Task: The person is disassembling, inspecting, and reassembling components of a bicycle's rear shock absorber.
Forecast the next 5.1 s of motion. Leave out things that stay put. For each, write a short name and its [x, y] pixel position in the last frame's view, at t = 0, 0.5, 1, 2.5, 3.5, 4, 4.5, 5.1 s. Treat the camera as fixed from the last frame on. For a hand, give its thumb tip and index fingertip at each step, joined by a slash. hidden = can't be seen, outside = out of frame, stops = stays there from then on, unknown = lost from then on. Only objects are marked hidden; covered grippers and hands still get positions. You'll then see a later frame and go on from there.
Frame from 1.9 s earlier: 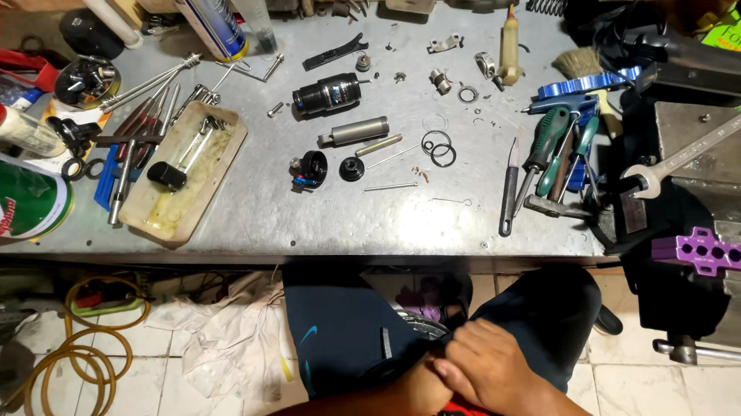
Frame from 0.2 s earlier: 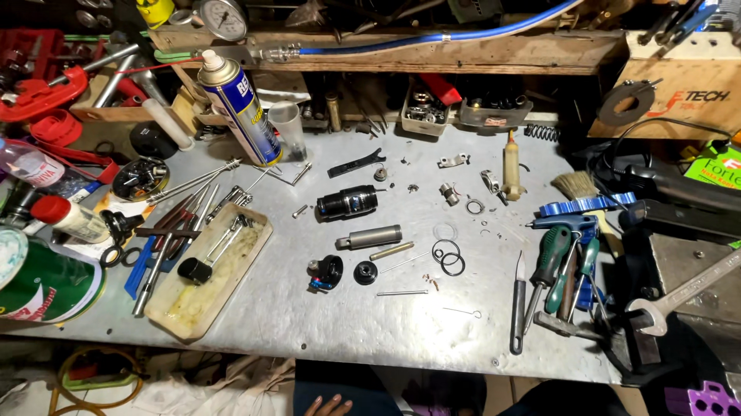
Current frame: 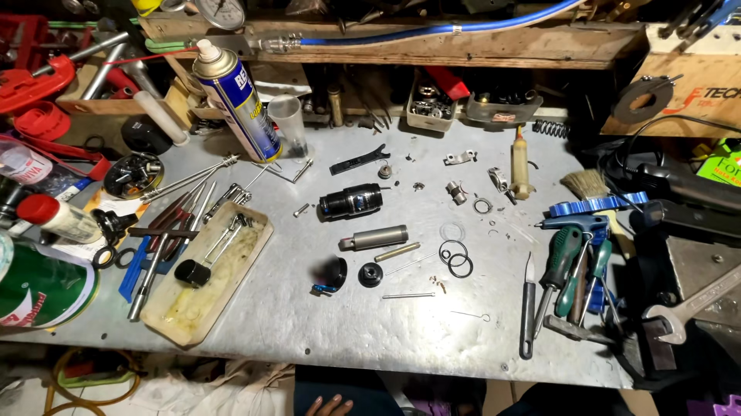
thin silver needle rod: [410, 266] [410, 266] [410, 266] hidden [433, 251] [442, 254] [439, 250] [435, 247]
left hand: outside/[354, 404] [346, 396]/[345, 376] outside [434, 263]/[444, 249] [432, 252]/[437, 250] [437, 255]/[440, 254] [429, 252]/[435, 249] [422, 248]/[426, 249]

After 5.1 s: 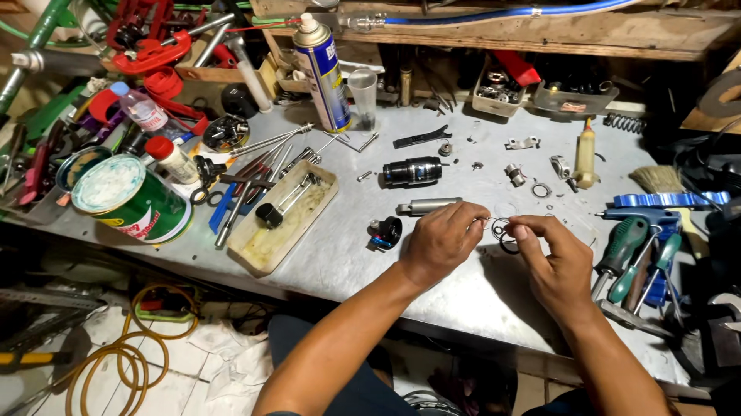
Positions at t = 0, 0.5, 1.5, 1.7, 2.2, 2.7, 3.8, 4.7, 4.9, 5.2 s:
left hand: [481, 219]/[485, 220] [477, 217]/[485, 217] [478, 219]/[483, 217] [484, 220]/[489, 218] [487, 218]/[495, 213] [486, 218]/[499, 211] [488, 221]/[496, 218] [481, 216]/[488, 209] [477, 215]/[482, 207] [483, 220]/[490, 211]
right hand: [521, 226]/[512, 221] [514, 229]/[511, 225] [505, 234]/[501, 223] [513, 233]/[507, 222] [513, 236]/[503, 217] [513, 236]/[504, 217] [514, 235]/[502, 218] [496, 267]/[500, 261] [496, 274]/[496, 263] [514, 299]/[508, 279]

